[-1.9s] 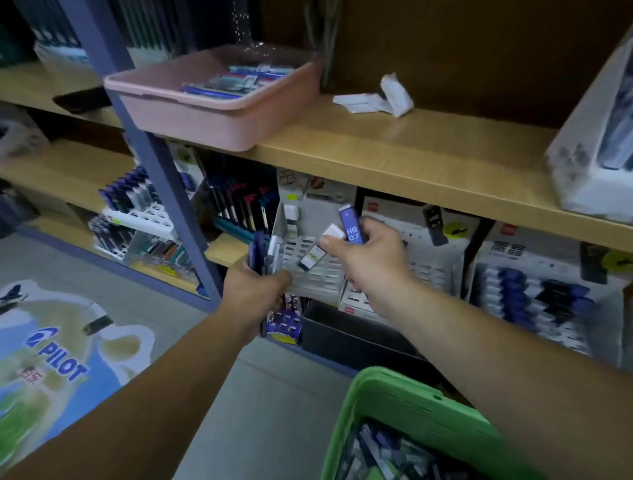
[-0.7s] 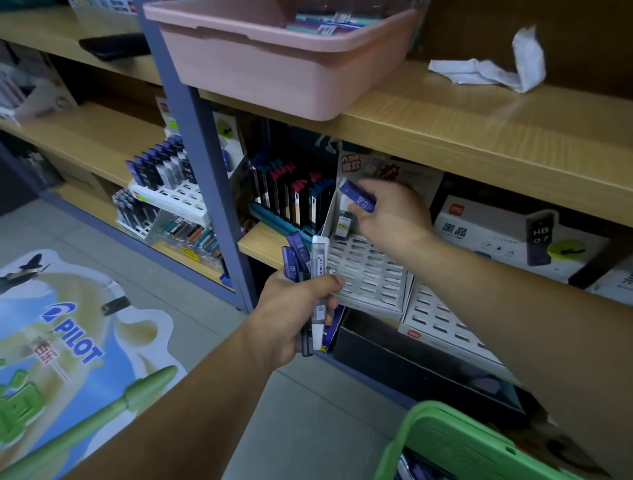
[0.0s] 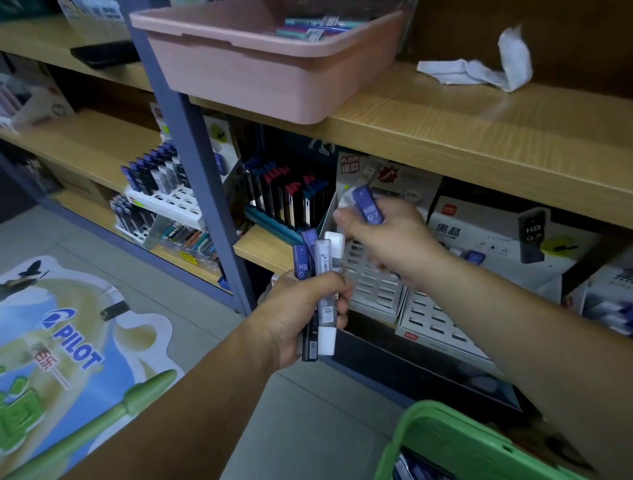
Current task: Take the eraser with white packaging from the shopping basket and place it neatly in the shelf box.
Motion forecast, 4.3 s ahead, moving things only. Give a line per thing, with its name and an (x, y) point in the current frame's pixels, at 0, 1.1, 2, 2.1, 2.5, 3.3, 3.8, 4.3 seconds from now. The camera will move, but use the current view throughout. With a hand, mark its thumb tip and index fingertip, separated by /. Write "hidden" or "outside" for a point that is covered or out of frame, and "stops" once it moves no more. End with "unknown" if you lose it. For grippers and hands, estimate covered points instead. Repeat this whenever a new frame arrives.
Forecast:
white case with yellow-green label: (335, 251) (350, 223) (342, 222) stops
white case with yellow-green label: hidden hidden (321, 268) (327, 269) (366, 269) (351, 228) (344, 233) (338, 232)
bunch of pencil lead cases: (315, 287) (302, 282) (300, 268) (303, 268) (304, 278) (309, 292) (300, 292) (292, 276)
blue HB 0.7 lead case: (368, 206) (381, 200) (372, 266) (375, 283) (417, 267) (375, 196) (366, 201) (373, 261)
black lead case: (310, 336) hidden (330, 299) (335, 303) hidden hidden hidden hidden
left hand: (354, 290)/(349, 281) (331, 276)/(331, 272) (331, 252)/(338, 255) (336, 249)/(340, 250) (326, 254)/(332, 262) (339, 280)/(340, 272) (333, 265)/(326, 273) (314, 237)/(314, 257)
right hand: (338, 212)/(344, 221) (351, 209)/(359, 199) (345, 279)/(345, 288) (345, 302)/(349, 307) (391, 276)/(386, 278) (351, 205)/(357, 196) (340, 213)/(347, 210) (341, 265)/(344, 277)

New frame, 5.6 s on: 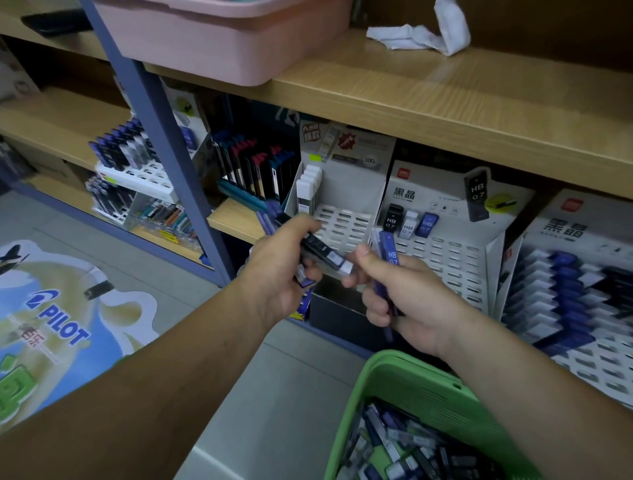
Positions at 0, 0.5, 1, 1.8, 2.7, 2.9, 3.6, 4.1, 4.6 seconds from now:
bunch of pencil lead cases: (287, 242) (305, 237) (378, 233) (567, 337) (619, 338) (631, 350) (630, 359) (606, 337) (628, 317)
blue HB 0.7 lead case: (389, 251) (390, 257) (520, 273) outside outside outside outside outside outside
black lead case: (318, 247) (334, 260) (389, 264) outside outside outside outside (622, 330) hidden
left hand: (322, 230)/(321, 235) (347, 221)/(338, 236) (433, 222)/(417, 240) outside/(624, 362) outside outside outside outside outside
right hand: (354, 252)/(346, 267) (346, 267)/(343, 269) (469, 261)/(450, 257) outside outside outside outside outside outside

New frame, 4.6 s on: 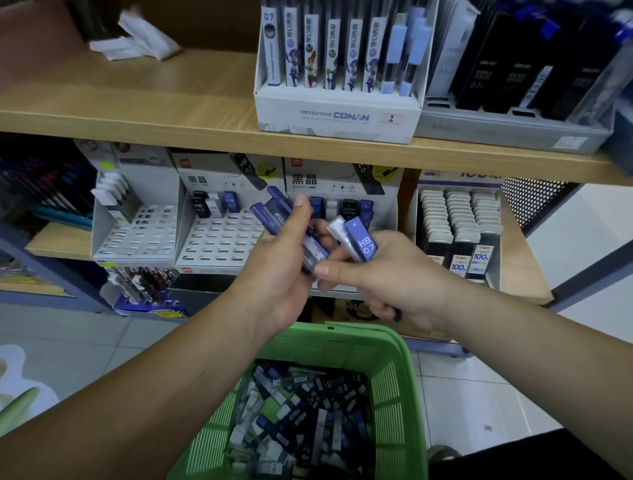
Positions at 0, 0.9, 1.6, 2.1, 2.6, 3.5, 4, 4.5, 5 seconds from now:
bunch of pencil lead cases: (290, 233) (290, 231) (300, 241) (302, 251) (300, 259) (280, 242) (287, 257) (278, 278) (282, 282)
blue HB 0.7 lead case: (360, 240) (387, 238) (395, 233) (407, 225) (424, 213) (386, 237) (410, 215) (366, 218) (351, 226)
clear grey lead case: hidden (331, 249) (350, 259) (357, 252) (381, 238) (389, 285) (396, 268) hidden hidden
clear grey lead case: hidden (319, 257) (325, 273) (317, 283) (332, 264) (327, 241) (336, 236) (338, 252) (328, 256)
left hand: (309, 197)/(328, 222) (314, 197)/(319, 214) (326, 234)/(324, 251) (334, 260)/(348, 258) (327, 261)/(336, 260) (299, 214)/(327, 235) (314, 247)/(326, 257) (278, 245)/(308, 279) (296, 272)/(310, 286)
right hand: (319, 270)/(329, 276) (333, 275)/(344, 258) (357, 278)/(360, 258) (363, 254)/(354, 239) (383, 228)/(376, 228) (352, 251)/(357, 263) (365, 232)/(368, 231) (346, 235)/(349, 222) (332, 238)/(336, 232)

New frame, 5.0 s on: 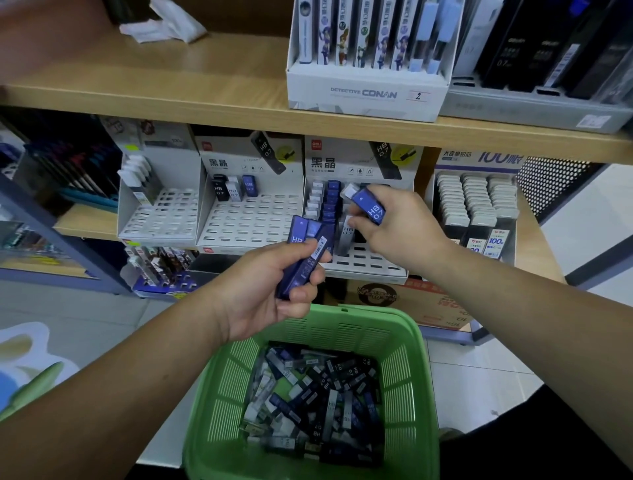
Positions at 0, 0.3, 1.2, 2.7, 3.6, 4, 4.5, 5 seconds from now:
bunch of pencil lead cases: (303, 257) (306, 256) (355, 245) (342, 216) (341, 233) (331, 232) (343, 238) (372, 270)
blue HB 0.7 lead case: (368, 206) (364, 207) (428, 207) (400, 222) (404, 186) (406, 184) (408, 187) (440, 185)
blue lead case: hidden hidden hidden (372, 225) (386, 204) (386, 209) (386, 202) (386, 202)
blue lead case: hidden hidden hidden hidden (335, 217) (323, 216) (338, 221) (385, 224)
left hand: (316, 247)/(329, 262) (319, 243)/(336, 258) (376, 238)/(383, 254) (365, 211)/(377, 225) (350, 236)/(354, 235) (343, 234)/(347, 235) (352, 240)/(358, 237) (376, 270)/(371, 271)
right hand: (349, 218)/(353, 212) (351, 221)/(352, 215) (382, 199)/(371, 200) (380, 235)/(381, 226) (397, 201)/(394, 188) (402, 202)/(394, 191) (392, 198)/(392, 201) (404, 210)/(408, 206)

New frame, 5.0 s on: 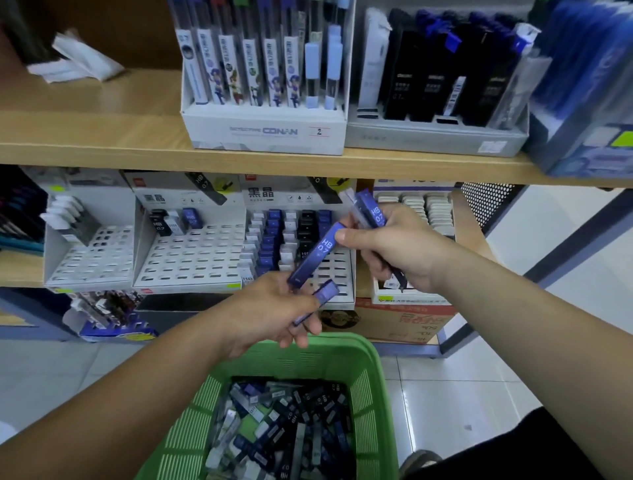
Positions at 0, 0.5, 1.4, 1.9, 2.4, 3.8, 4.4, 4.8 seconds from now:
bunch of pencil lead cases: (314, 302) (286, 307) (284, 269) (240, 257) (238, 251) (239, 256) (270, 263) (276, 258)
blue HB 0.7 lead case: (372, 211) (355, 217) (324, 275) (286, 268) (337, 239) (324, 248) (324, 253) (324, 253)
clear grey lead case: hidden hidden hidden (283, 284) (258, 274) (275, 270) (286, 278) (289, 280)
blue lead case: (316, 255) (335, 244) (321, 244) stops
blue HB 0.7 lead case: hidden hidden hidden hidden hidden hidden (377, 279) (366, 292)
clear HB 0.7 lead case: hidden hidden hidden hidden (361, 235) (350, 235) (361, 254) (348, 268)
left hand: (317, 301)/(314, 302) (305, 293)/(310, 291) (317, 260)/(315, 264) (268, 246)/(262, 254) (276, 265)/(256, 252) (265, 253)/(264, 257) (282, 263)/(286, 257) (288, 270)/(292, 260)
right hand: (339, 238)/(344, 233) (346, 233)/(348, 227) (297, 308)/(302, 295) (314, 279)/(315, 264) (336, 236)/(334, 211) (328, 241)/(325, 233) (348, 215)/(332, 245) (329, 248)/(313, 262)

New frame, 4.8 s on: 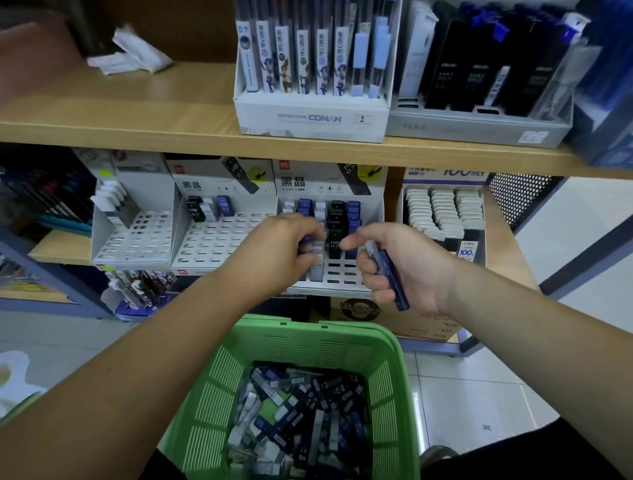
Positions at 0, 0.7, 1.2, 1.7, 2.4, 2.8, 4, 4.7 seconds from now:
blue lead case: hidden (234, 254) (199, 217) (214, 209) (205, 207) (205, 207) hidden hidden
blue HB 0.7 lead case: (393, 279) hidden hidden hidden (215, 223) (191, 227) (214, 214) hidden
clear HB 0.7 lead case: (375, 255) (278, 229) (232, 195) (233, 190) (230, 203) (228, 210) (225, 193) (211, 207)
left hand: (316, 256)/(320, 247) (254, 274)/(260, 266) (204, 255)/(201, 256) (192, 266)/(197, 260) (207, 236)/(202, 243) (199, 242)/(195, 231) (209, 214)/(209, 206) (175, 227)/(188, 220)
right hand: (357, 235)/(341, 249) (248, 236)/(243, 236) (210, 206)/(210, 204) (224, 201)/(219, 200) (211, 179)/(201, 198) (219, 166)/(215, 193) (229, 198)/(226, 190) (216, 192)/(210, 194)

